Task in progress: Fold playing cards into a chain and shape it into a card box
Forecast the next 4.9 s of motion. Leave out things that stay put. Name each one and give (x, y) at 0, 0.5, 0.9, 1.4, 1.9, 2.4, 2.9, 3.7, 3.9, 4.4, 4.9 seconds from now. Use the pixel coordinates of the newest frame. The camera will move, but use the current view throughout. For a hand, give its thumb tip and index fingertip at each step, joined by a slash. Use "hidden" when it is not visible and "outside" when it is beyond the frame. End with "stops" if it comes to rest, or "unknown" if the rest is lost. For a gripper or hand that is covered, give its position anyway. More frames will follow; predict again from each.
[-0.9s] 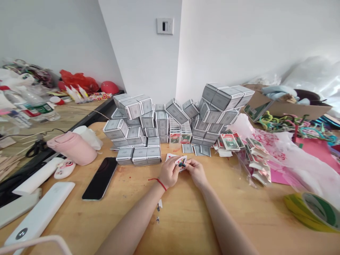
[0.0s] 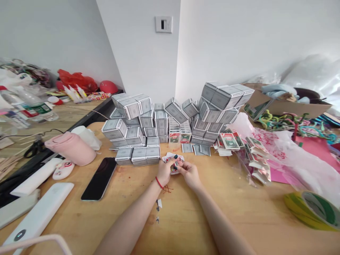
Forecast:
right hand: (176, 167)/(177, 167) (182, 163)/(184, 157) (183, 161)/(183, 158) (184, 161)/(183, 158) (183, 161)/(184, 159) (183, 161)/(183, 158) (181, 163)/(181, 160) (181, 163)/(182, 161) (183, 161)/(184, 160) stops

